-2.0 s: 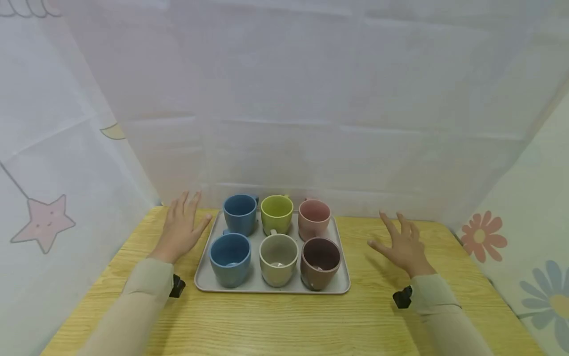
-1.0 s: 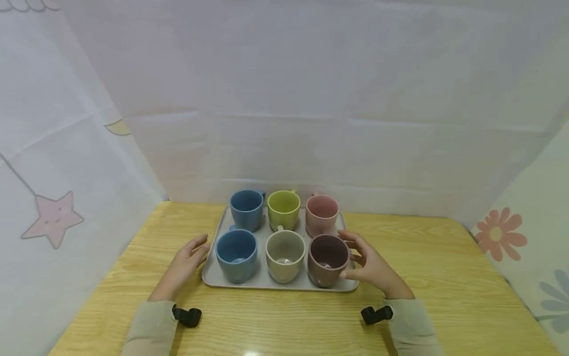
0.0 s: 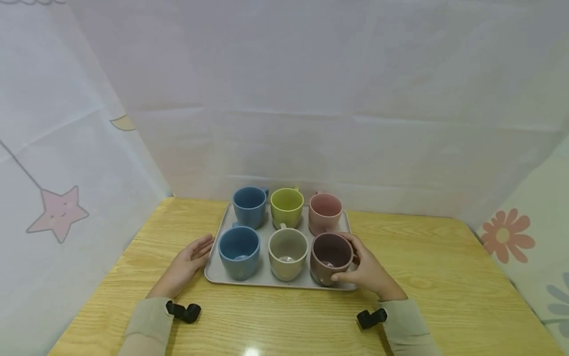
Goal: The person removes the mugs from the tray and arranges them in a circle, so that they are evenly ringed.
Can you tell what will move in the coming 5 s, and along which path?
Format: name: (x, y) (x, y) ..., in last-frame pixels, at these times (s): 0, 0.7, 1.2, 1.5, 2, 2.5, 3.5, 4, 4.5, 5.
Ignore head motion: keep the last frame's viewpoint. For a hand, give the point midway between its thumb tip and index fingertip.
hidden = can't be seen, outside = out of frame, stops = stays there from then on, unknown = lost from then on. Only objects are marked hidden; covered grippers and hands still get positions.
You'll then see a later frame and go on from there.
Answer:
brown mug: (332, 258) (337, 259) (353, 251) (367, 244) (384, 237) (407, 221) (417, 219) stops
right hand: (326, 254) (332, 254) (349, 243) (363, 237) (382, 229) (408, 214) (418, 211) (420, 212) (421, 215) (405, 224)

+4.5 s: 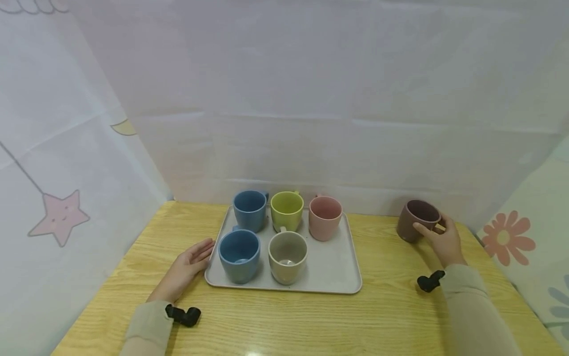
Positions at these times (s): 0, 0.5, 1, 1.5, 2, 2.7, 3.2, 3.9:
pink mug: (325, 218) (325, 218) (325, 218) (325, 218) (325, 217) (327, 221) (335, 225) (359, 220)
right hand: (422, 217) (405, 226) (349, 220) (324, 216) (320, 213) (323, 216) (331, 221) (356, 215)

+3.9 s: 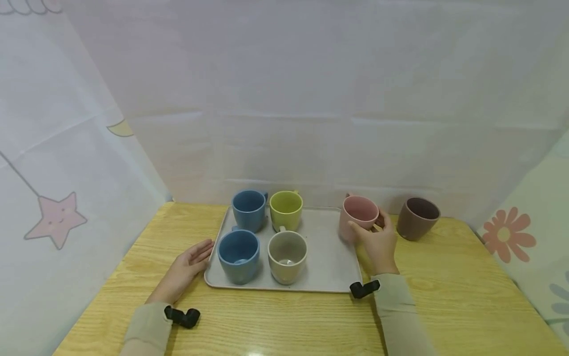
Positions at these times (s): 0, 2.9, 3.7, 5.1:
pink mug: (358, 219) (389, 222) stops
right hand: (356, 214) (395, 214) (351, 212) (287, 250)

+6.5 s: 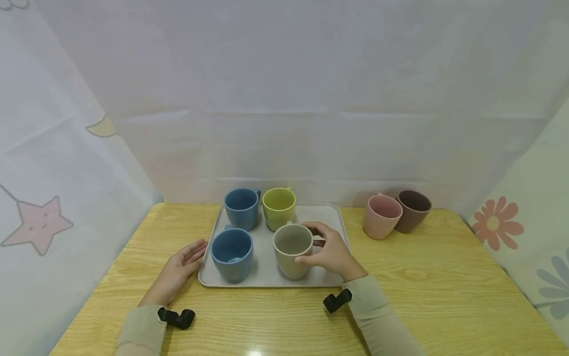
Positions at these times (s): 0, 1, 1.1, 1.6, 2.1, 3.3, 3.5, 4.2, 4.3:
beige mug: (293, 250) (335, 231) (343, 229) (385, 216) (421, 214) (447, 231) (446, 234) (443, 235) (441, 234)
right hand: (290, 242) (334, 223) (342, 221) (385, 209) (423, 206) (449, 223) (447, 225) (443, 228) (442, 228)

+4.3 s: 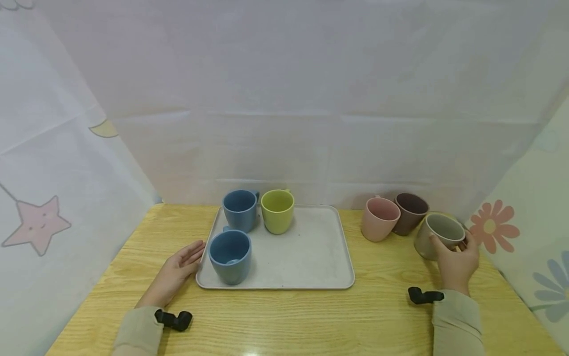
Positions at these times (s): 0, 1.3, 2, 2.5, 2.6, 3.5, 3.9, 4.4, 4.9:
blue mug: (230, 256) (230, 256) (230, 256) (230, 256) (230, 256) (230, 257) (230, 257) (236, 258) (251, 258)
right hand: (439, 230) (413, 207) (324, 226) (265, 249) (256, 250) (226, 250) (226, 249) (230, 251) (246, 249)

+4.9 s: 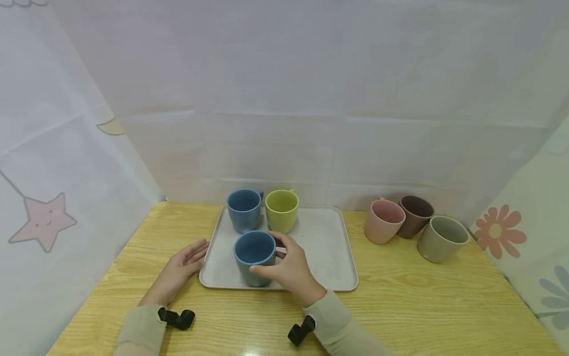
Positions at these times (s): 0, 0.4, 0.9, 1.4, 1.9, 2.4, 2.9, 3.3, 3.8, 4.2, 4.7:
blue mug: (255, 258) (278, 257) (313, 248) (344, 244) (365, 247) (374, 247) (375, 248) stops
right hand: (251, 249) (274, 247) (310, 238) (342, 234) (365, 237) (375, 237) (377, 238) (378, 240) (380, 243) (381, 241) (400, 232)

